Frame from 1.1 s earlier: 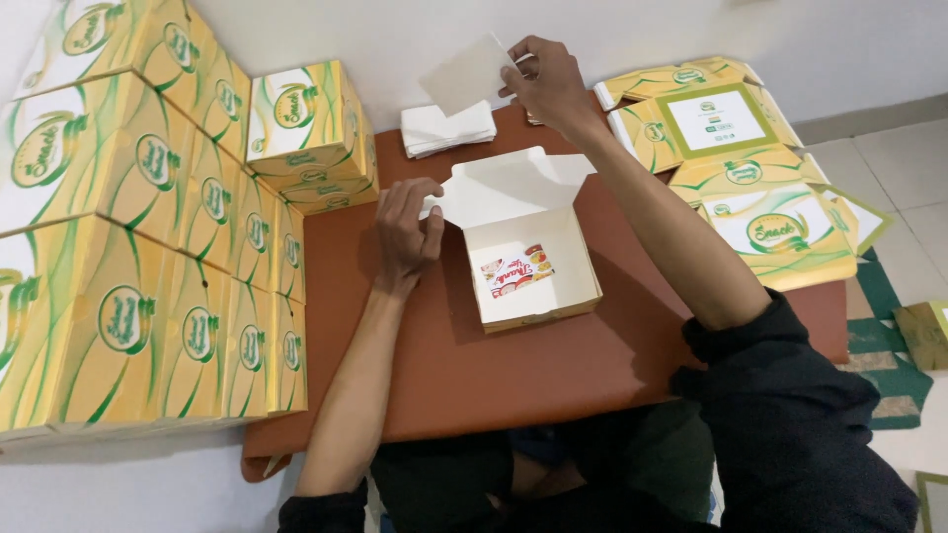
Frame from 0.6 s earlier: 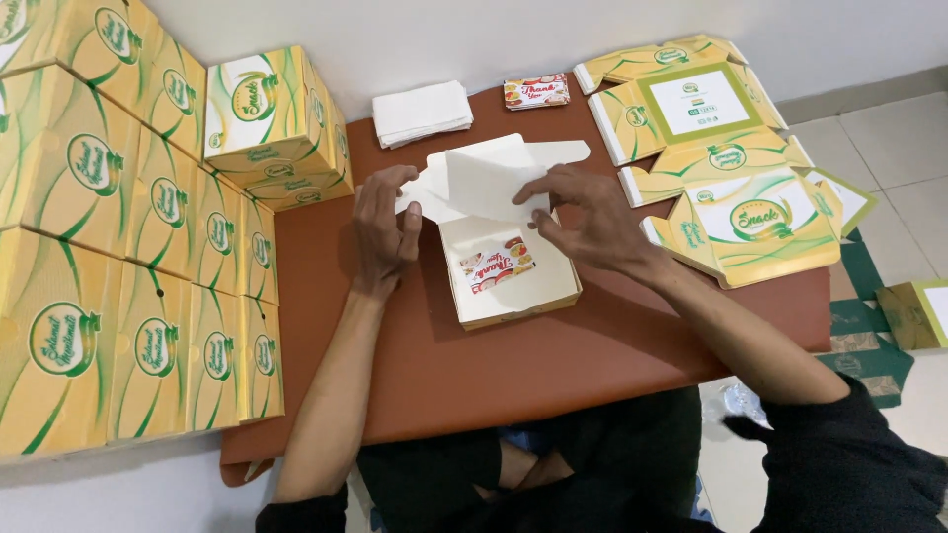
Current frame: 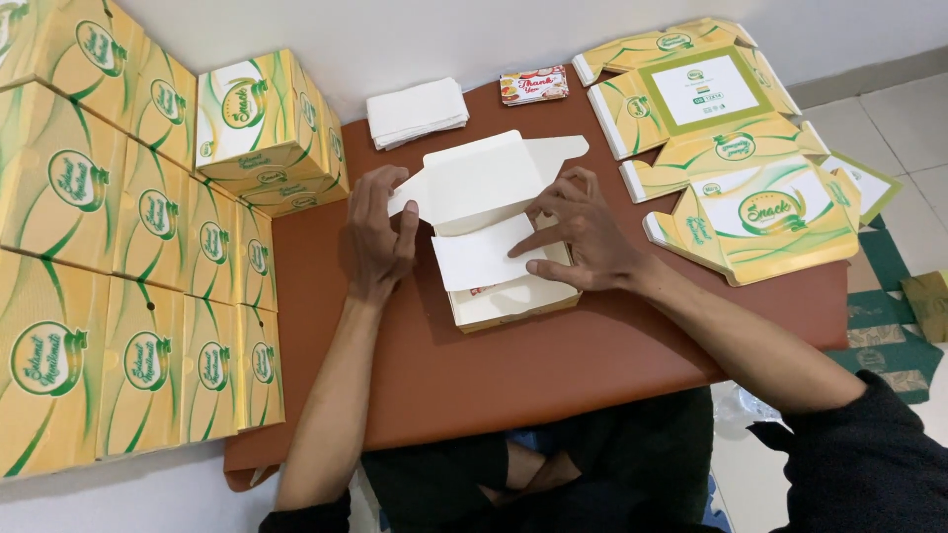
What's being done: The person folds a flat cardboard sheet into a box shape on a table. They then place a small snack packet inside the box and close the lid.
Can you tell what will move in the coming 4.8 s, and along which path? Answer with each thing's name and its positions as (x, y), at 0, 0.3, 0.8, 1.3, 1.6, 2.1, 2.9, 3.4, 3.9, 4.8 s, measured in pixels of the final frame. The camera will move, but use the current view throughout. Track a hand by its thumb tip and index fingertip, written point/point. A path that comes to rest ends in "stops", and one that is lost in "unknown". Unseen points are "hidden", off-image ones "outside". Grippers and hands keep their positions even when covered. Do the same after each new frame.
yellow and green cardboard snack box: (504, 258) (509, 255) (517, 252) (503, 251) (507, 211) (498, 213) (498, 216) (500, 215) (502, 212) (494, 212)
white paper napkin: (486, 253) (518, 252) (518, 252) (518, 252) (518, 252) (518, 252) (518, 252) (518, 252) hidden hidden
left hand: (411, 201)/(410, 174) (413, 199)/(399, 170) (409, 201)/(388, 167) (397, 191)/(387, 166) (411, 187)/(386, 165) (432, 195)/(418, 163) (445, 208)/(433, 171) (442, 209)/(435, 169) (454, 217)/(444, 183) (466, 255)/(482, 228)
right hand: (524, 261)/(515, 252) (549, 205)/(536, 199) (567, 172)/(561, 133) (576, 163)/(568, 145) (587, 159)/(613, 136) (558, 181)/(566, 132) (554, 192)/(552, 159) (557, 182)/(561, 148) (552, 200)/(552, 174) (538, 235)/(518, 221)

